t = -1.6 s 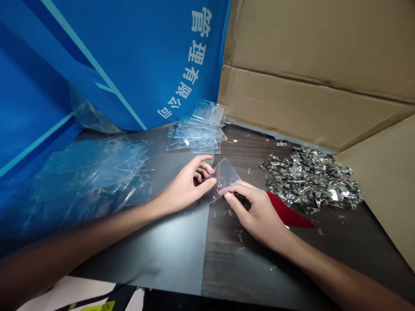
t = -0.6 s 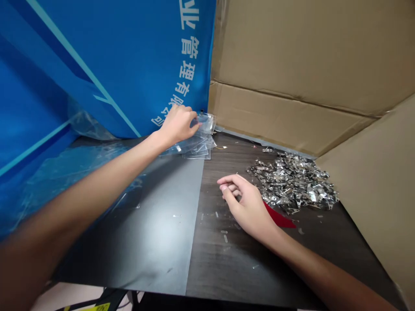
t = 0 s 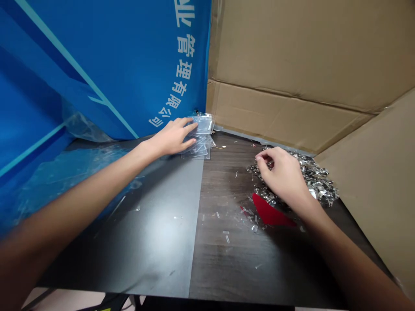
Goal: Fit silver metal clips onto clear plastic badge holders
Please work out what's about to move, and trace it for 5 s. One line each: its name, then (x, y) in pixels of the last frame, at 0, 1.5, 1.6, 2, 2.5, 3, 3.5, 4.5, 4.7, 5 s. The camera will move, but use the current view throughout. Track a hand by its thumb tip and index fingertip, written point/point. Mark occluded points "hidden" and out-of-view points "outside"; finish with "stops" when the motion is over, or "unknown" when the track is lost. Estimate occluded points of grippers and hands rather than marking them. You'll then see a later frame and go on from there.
clear plastic badge holder: hidden hidden hidden hidden (130, 162) (174, 172) (208, 187) (204, 191) (207, 191) (209, 191)
silver metal clip: hidden hidden hidden hidden (261, 164) (240, 172) (228, 196) (211, 198) stops
left hand: (196, 140)/(197, 124) (133, 186)/(142, 162) (127, 195)/(140, 165) (137, 168)/(132, 153) (133, 156)/(135, 149) (175, 168)/(170, 163) (206, 192)/(203, 180) (207, 189)/(207, 164) (210, 192)/(208, 165) (212, 195)/(210, 167)
right hand: (260, 158)/(256, 163) (264, 169)/(258, 168) (263, 170)/(258, 170) (261, 171)/(257, 170) (264, 165)/(259, 160) (240, 168)/(242, 163) (225, 178)/(215, 182) (208, 203)/(213, 219) (213, 200)/(222, 218) (209, 204)/(214, 217)

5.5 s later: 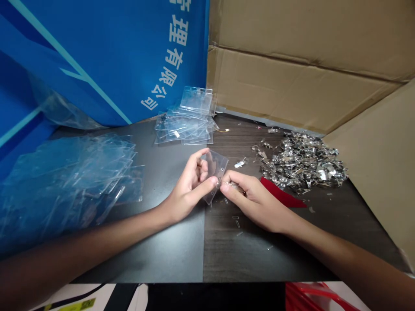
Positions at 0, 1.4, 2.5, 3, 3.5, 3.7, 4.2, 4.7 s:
clear plastic badge holder: (213, 175) (211, 173) (197, 79) (202, 100) (197, 99) stops
silver metal clip: (226, 183) (225, 184) (210, 71) hidden hidden hidden hidden hidden
left hand: (218, 178)/(211, 151) (223, 181)/(202, 150) (191, 76)/(197, 82) (201, 109)/(200, 97) (152, 151)/(151, 141) (126, 173)/(117, 153) (122, 174)/(127, 167) (127, 169)/(123, 162)

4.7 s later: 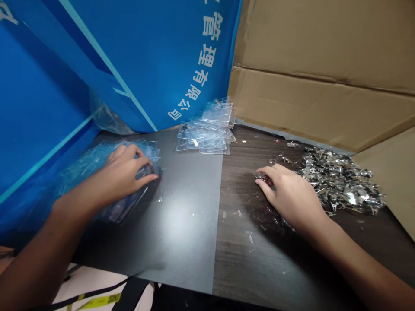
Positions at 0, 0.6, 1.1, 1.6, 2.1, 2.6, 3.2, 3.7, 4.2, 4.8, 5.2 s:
silver metal clip: (260, 175) (254, 173) (248, 191) (242, 205) (235, 195) (239, 194) (245, 198) (242, 197) (242, 195) (242, 189) (232, 109)
clear plastic badge holder: (143, 160) (136, 144) (233, 175) (224, 180) (222, 183) (232, 185) (233, 183) (229, 182) (226, 185) (231, 181) (223, 99)
left hand: (152, 170)/(149, 164) (126, 143)/(130, 143) (235, 187)/(227, 170) (222, 182)/(228, 155) (224, 181)/(225, 159) (234, 189)/(228, 166) (236, 188)/(228, 167) (235, 187)/(223, 166) unknown
right hand: (261, 178)/(258, 175) (256, 176)/(255, 172) (247, 178)/(240, 178) (235, 191)/(227, 187) (231, 198)/(235, 202) (233, 194)/(231, 190) (233, 206)/(234, 205) (232, 207)/(231, 202) (238, 197)/(232, 200) (237, 191)/(229, 189) (247, 181)/(241, 176)

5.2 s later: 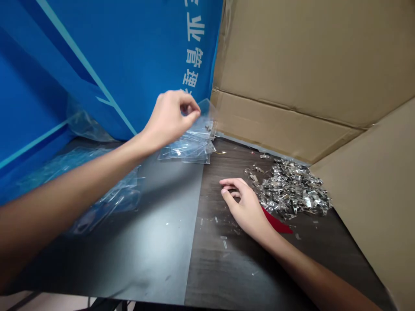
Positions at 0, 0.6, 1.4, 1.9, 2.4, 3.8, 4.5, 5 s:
clear plastic badge holder: (202, 117) (204, 122) (208, 124) (203, 125) stops
clear plastic badge holder: hidden hidden hidden hidden (123, 165) (208, 199) (206, 199) (203, 203)
silver metal clip: hidden hidden hidden hidden hidden hidden (230, 200) (240, 209)
left hand: (198, 113)/(199, 117) (203, 130)/(202, 123) (210, 132)/(207, 119) (160, 159)/(162, 151) (129, 164)/(130, 159) (199, 184)/(199, 190) (193, 203)/(202, 197) (186, 194)/(194, 190)
right hand: (223, 189)/(219, 185) (237, 178)/(231, 178) (257, 165)/(255, 163) (248, 174)/(244, 172) (251, 174)/(247, 175) (219, 187)/(217, 196) (211, 200)/(215, 210) (221, 202)/(217, 206)

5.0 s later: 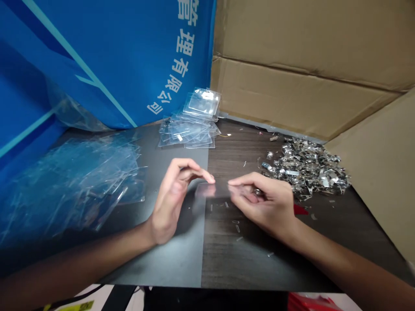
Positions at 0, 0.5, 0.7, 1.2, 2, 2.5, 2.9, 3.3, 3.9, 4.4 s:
clear plastic badge holder: (213, 188) (219, 198) (207, 188) (202, 188) (209, 193) (207, 190) (211, 194) (210, 194) (208, 194) (212, 192)
silver metal clip: (254, 192) (242, 190) (236, 189) (221, 195) (223, 196) (222, 193) (225, 197) (220, 197) (222, 196) (223, 194)
left hand: (193, 178)/(201, 175) (224, 208)/(209, 195) (212, 201)/(203, 180) (201, 188)/(212, 160) (213, 191)/(214, 165) (212, 190)/(210, 166) (213, 196)/(216, 169) (213, 196)/(216, 168) (214, 189)/(214, 165) (215, 189)/(209, 172)
right hand: (232, 186)/(228, 190) (227, 205)/(222, 210) (229, 195)/(224, 187) (219, 195)/(221, 205) (218, 199)/(215, 207) (220, 196)/(215, 203) (222, 200)/(222, 205) (214, 200)/(219, 209) (220, 194)/(229, 209) (222, 194)/(235, 213)

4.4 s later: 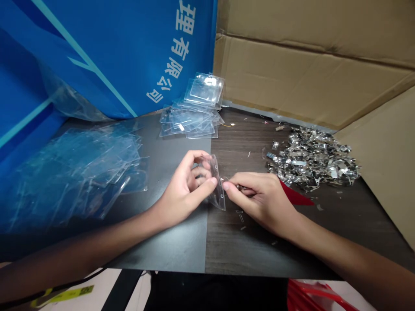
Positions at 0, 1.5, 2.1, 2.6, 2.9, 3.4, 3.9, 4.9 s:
clear plastic badge holder: (215, 181) (213, 183) (211, 179) (209, 177) (209, 179) (191, 100) (210, 86) (197, 163)
silver metal clip: (226, 183) (229, 189) (228, 189) (224, 184) (224, 183) (221, 135) (218, 101) (195, 147)
left hand: (218, 178)/(212, 161) (224, 186)/(218, 159) (219, 185)/(212, 160) (214, 183)/(209, 160) (215, 181)/(212, 159) (190, 98)/(186, 97) (201, 79)/(208, 85) (183, 149)/(185, 134)
right hand: (225, 184)/(239, 203) (220, 210)/(223, 204) (220, 201)/(223, 202) (221, 188)/(220, 198) (222, 186)/(219, 198) (229, 170)/(226, 155) (237, 164)/(230, 160) (273, 146)/(261, 146)

